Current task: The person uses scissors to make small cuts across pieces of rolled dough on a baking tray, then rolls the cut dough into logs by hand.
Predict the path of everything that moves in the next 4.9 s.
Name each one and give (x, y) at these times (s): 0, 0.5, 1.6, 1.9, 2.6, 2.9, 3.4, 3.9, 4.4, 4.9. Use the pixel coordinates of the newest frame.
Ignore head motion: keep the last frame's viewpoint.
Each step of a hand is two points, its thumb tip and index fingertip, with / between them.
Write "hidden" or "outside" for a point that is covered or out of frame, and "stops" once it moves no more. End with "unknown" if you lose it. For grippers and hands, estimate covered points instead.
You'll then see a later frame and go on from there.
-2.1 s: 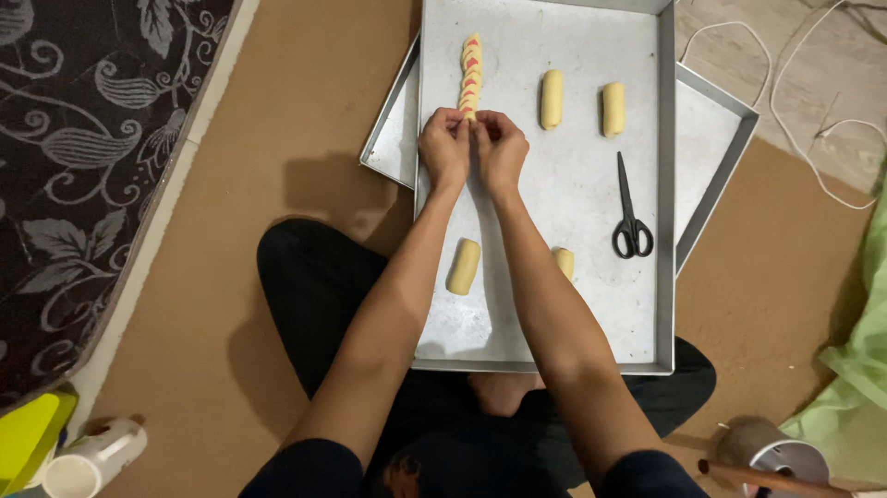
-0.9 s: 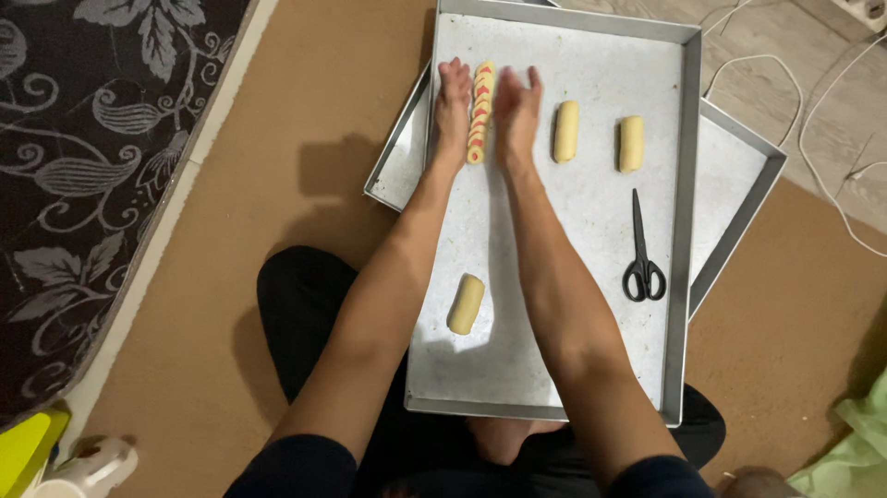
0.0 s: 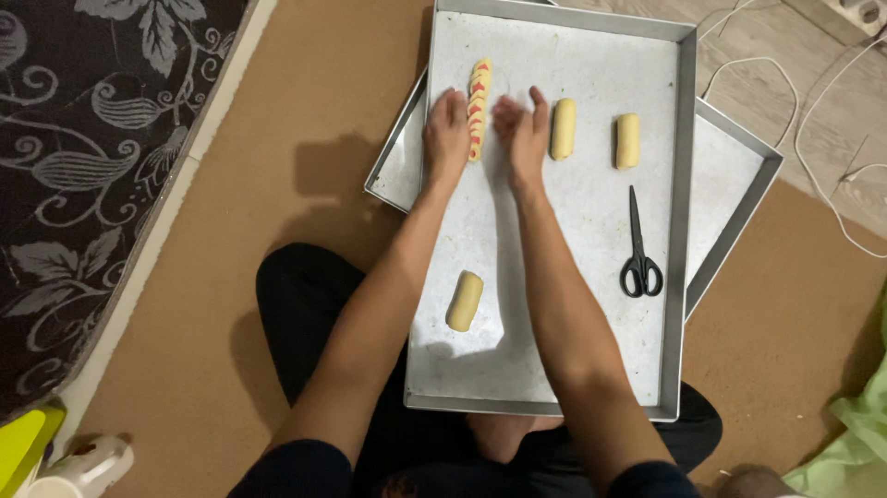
left hand: (456, 95)/(456, 89) (473, 60)/(482, 67) (483, 101)/(500, 53) (483, 94)/(492, 44) (465, 77)/(475, 32) (462, 80)/(472, 36) (458, 81)/(450, 40) (455, 81)/(450, 46) (453, 77)/(456, 50) (466, 109)/(468, 87)
right hand: (525, 109)/(533, 88) (504, 77)/(488, 70) (468, 146)/(488, 93) (470, 139)/(484, 95) (486, 125)/(491, 105) (492, 69)/(491, 48) (499, 84)/(503, 53) (506, 87)/(515, 54) (502, 84)/(508, 63) (466, 84)/(470, 63)

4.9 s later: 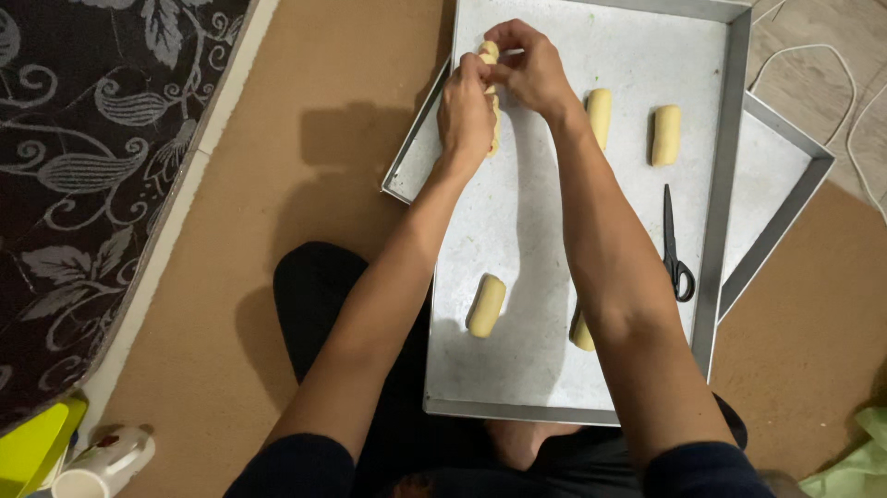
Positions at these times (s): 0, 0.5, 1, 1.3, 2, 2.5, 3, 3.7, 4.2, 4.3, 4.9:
left hand: (481, 98)/(484, 74) (484, 104)/(483, 65) (472, 19)/(470, 47) (482, 70)/(484, 65) (463, 57)/(479, 29) (460, 64)/(475, 36) (476, 58)/(482, 61) (464, 113)/(463, 74) (484, 84)/(468, 66) (471, 72)/(460, 61) (434, 106)/(432, 90)
right hand: (483, 71)/(487, 48) (500, 67)/(488, 48) (517, 57)/(516, 34) (489, 65)/(492, 62) (515, 50)/(512, 24) (520, 65)/(534, 27) (505, 89)/(513, 56) (524, 103)/(537, 79) (512, 110)/(527, 75) (530, 99)/(543, 72) (488, 57)/(496, 39)

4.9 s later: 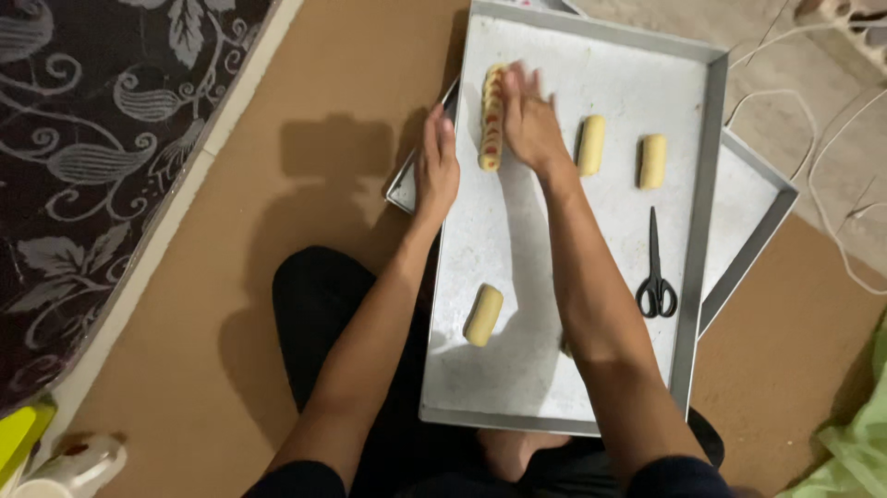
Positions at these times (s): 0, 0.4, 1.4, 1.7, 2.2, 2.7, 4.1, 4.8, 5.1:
left hand: (446, 119)/(443, 104) (439, 100)/(458, 84) (465, 92)/(465, 89) (465, 91)/(468, 82) (469, 77)/(476, 62) (489, 166)/(484, 155) (457, 82)/(472, 66) (457, 47)/(471, 50) (428, 114)/(432, 92)
right hand: (503, 76)/(507, 61) (585, 69)/(549, 51) (569, 117)/(541, 106) (572, 134)/(549, 119) (582, 99)/(550, 83) (500, 151)/(509, 145) (506, 88)/(495, 58) (547, 69)/(534, 51) (467, 94)/(498, 53)

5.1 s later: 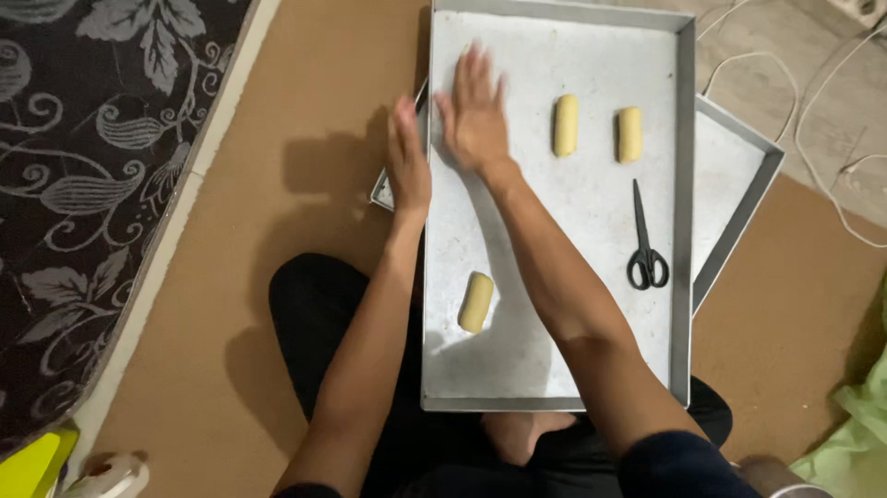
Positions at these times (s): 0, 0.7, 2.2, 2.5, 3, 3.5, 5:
sliced sausage dough strip: (473, 103) (473, 103) (457, 226) (463, 229) stops
metal baking tray: (560, 199) (569, 208) (575, 187) (582, 197) (575, 187) (559, 180) (559, 180)
black scissors: (643, 245) (643, 245) (643, 245) (643, 245) (643, 245) (635, 128) (503, 163)
sausage dough roll: (565, 126) (565, 126) (565, 126) (565, 126) (565, 126) (515, 151) (479, 168)
left hand: (400, 118)/(404, 97) (452, 177)/(448, 181) (464, 242)/(462, 219) (462, 250)/(462, 220) (384, 174)/(381, 172) (492, 162)/(509, 130) (460, 171)/(463, 156)
right hand: (438, 95)/(464, 52) (675, 418)/(645, 426) (727, 246)/(727, 259) (720, 265)/(745, 253) (657, 166)/(673, 136) (646, 149)/(658, 133) (496, 181)/(505, 164)

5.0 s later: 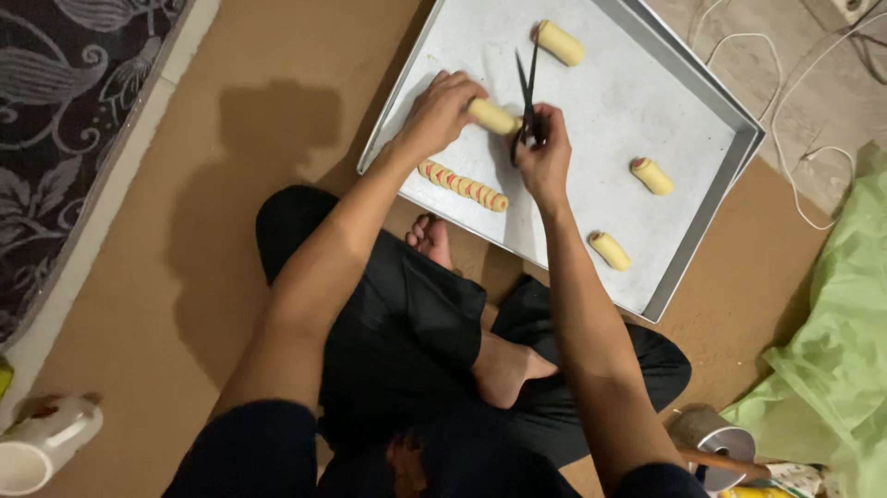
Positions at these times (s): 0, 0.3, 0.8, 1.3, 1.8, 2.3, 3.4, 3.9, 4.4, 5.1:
black scissors: (528, 111) (551, 143) (515, 155) (511, 155) (520, 153) (512, 140) (516, 158) (506, 152) (521, 152) (488, 144)
sausage dough roll: (492, 118) (490, 153) (491, 153) (494, 156) (495, 155) (492, 153) (488, 157) (488, 156) (489, 158) (482, 157)
left hand: (476, 117)/(483, 100) (470, 138)/(469, 105) (459, 136)/(471, 128) (469, 142)/(480, 129) (463, 136)/(476, 126) (465, 131)/(469, 124) (459, 144)/(468, 144) (461, 144)/(473, 139) (467, 153)/(475, 133) (457, 158)/(467, 129)
right hand: (515, 131)/(528, 113) (521, 166)/(554, 145) (522, 189)/(538, 163) (543, 168)/(540, 166) (531, 189)/(551, 173) (512, 175)/(516, 135) (522, 191)/(537, 160) (520, 187)/(535, 169) (521, 196)/(547, 164) (498, 180)/(493, 144)

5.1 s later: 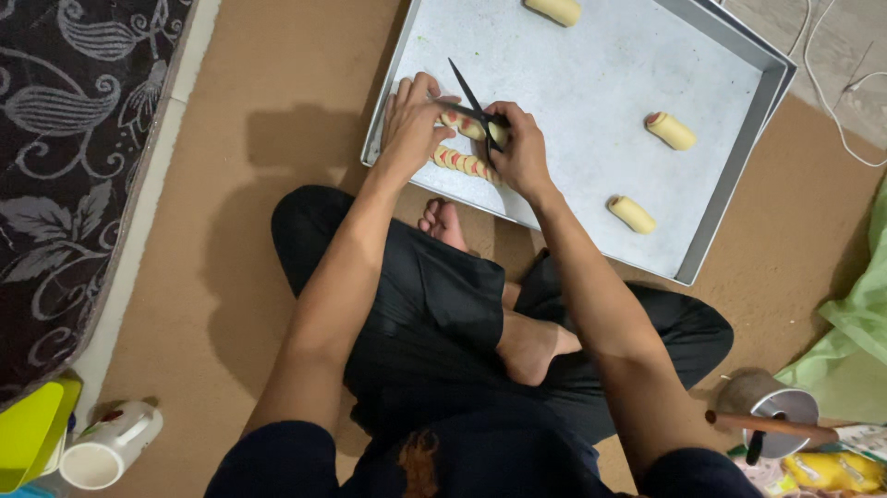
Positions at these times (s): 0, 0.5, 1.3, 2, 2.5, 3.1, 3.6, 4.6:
black scissors: (482, 116) (520, 102) (513, 130) (548, 104) (496, 124) (547, 134) (524, 135) (506, 125)
sausage dough roll: (477, 130) (486, 134) (494, 135) (489, 134) (487, 137) (498, 139) (501, 138) (494, 137)
left hand: (453, 135)/(459, 104) (455, 112)/(452, 81) (467, 129)/(477, 125) (469, 125)/(470, 120) (461, 136)/(462, 124) (479, 132)/(484, 132) (477, 133)/(489, 133) (473, 145)/(483, 112)
right hand: (498, 152)/(487, 116) (510, 143)/(529, 103) (528, 167)/(546, 140) (538, 141)/(562, 111) (506, 157)/(503, 122) (556, 170)/(569, 131) (564, 143)/(554, 152) (514, 158)/(512, 120)

